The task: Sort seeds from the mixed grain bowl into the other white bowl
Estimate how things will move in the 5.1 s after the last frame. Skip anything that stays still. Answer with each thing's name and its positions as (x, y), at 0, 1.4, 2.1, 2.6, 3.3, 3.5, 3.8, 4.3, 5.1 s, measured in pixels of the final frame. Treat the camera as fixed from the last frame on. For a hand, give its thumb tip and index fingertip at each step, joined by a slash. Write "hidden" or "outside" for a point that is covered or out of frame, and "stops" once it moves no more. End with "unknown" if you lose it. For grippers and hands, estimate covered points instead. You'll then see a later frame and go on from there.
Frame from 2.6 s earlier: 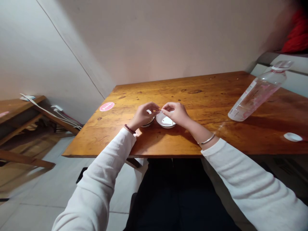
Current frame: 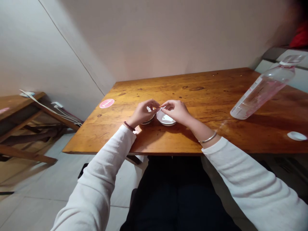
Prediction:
left hand: (161, 109)/(160, 108) (159, 109)/(158, 111) (158, 109)/(157, 109) (159, 108)/(158, 109) (154, 104)/(153, 106) (152, 111)/(151, 113) (151, 115)/(152, 116) (152, 115)/(150, 118) (149, 112)/(146, 116)

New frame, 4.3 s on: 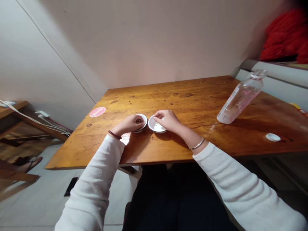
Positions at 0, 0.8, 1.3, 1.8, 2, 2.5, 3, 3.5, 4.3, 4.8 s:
left hand: (145, 123)/(143, 127) (141, 121)/(139, 125) (140, 120)/(139, 124) (141, 119)/(140, 121) (140, 120)/(140, 121) (138, 120)/(140, 121) (139, 120)/(140, 122) (141, 120)/(141, 122) (144, 119)/(138, 116) (144, 119)/(140, 117)
right hand: (154, 118)/(154, 119) (157, 119)/(157, 120) (155, 123)/(154, 124) (174, 112)/(172, 112) (177, 110)/(174, 110) (180, 110)/(179, 111) (182, 109)/(180, 109) (183, 108)/(180, 108) (149, 120)/(149, 121) (149, 121)/(149, 121)

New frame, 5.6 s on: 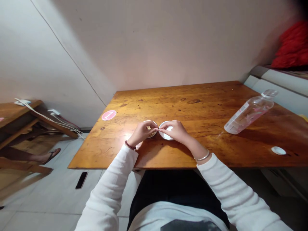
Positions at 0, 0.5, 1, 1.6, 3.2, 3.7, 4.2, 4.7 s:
small seed: (158, 130) (160, 129) (161, 128) (170, 123) (169, 124) (169, 123) (170, 120) (170, 120)
left hand: (160, 129)/(158, 130) (160, 129)/(161, 129) (161, 128)/(161, 127) (149, 122)/(147, 123) outside (193, 210)/(200, 209) unknown
right hand: (161, 130)/(160, 131) (161, 131)/(161, 129) (163, 129)/(161, 128) (171, 123)/(171, 124) (170, 124)/(170, 124) (171, 124)/(170, 124) (171, 122)/(170, 122) (172, 122)/(170, 122)

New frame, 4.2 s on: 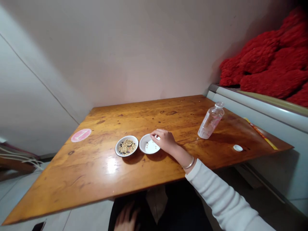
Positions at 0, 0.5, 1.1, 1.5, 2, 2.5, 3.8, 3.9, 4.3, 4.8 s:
small seed: (151, 135) (151, 134) (153, 134) (153, 135) (152, 135) (153, 135) (144, 138) stops
right hand: (152, 136)/(151, 137) (152, 136)/(151, 136) (155, 136)/(154, 136) (154, 136)/(153, 136) (154, 136)/(153, 137) (154, 137)/(154, 137) (145, 139)/(145, 140) stops

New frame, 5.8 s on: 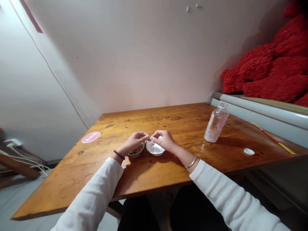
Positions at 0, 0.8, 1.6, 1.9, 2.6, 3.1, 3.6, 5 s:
small seed: hidden hidden hidden hidden (141, 143) (148, 139) stops
left hand: (151, 136)/(150, 139) (151, 137)/(152, 140) (151, 138)/(151, 140) (151, 138)/(150, 138) (141, 144)/(138, 145) (146, 140)/(147, 140) (151, 140)/(149, 137) (151, 138)/(150, 139)

